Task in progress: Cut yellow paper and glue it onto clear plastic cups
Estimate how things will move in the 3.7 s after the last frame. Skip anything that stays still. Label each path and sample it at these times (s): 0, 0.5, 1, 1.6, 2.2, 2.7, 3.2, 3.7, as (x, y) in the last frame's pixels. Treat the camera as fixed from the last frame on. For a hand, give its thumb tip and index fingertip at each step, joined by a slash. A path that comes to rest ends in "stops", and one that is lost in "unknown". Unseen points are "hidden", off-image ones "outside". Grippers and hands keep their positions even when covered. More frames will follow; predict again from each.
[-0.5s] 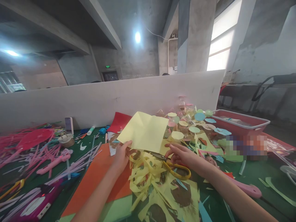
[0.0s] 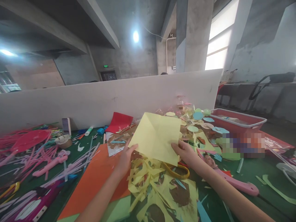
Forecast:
creased yellow paper sheet: (156, 137) (149, 146) (151, 146) (134, 134) (130, 133) (126, 133) (127, 131) (125, 130)
left hand: (138, 145)/(140, 141) (139, 144)/(139, 141) (139, 143)/(141, 140) (124, 140)/(124, 136) unknown
right hand: (169, 144)/(169, 148) (167, 147)/(166, 152) (169, 146)/(173, 153) (172, 158)/(172, 161) (175, 157)/(176, 159) (170, 157)/(166, 153) (175, 165)/(175, 164) (176, 164)/(173, 164)

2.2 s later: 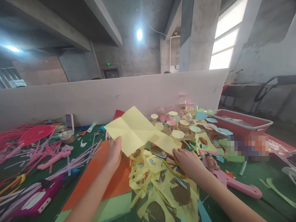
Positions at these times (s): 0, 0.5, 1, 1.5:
right hand: (176, 156)/(177, 158) (172, 156)/(167, 152) (176, 164)/(176, 163) (177, 163)/(175, 163)

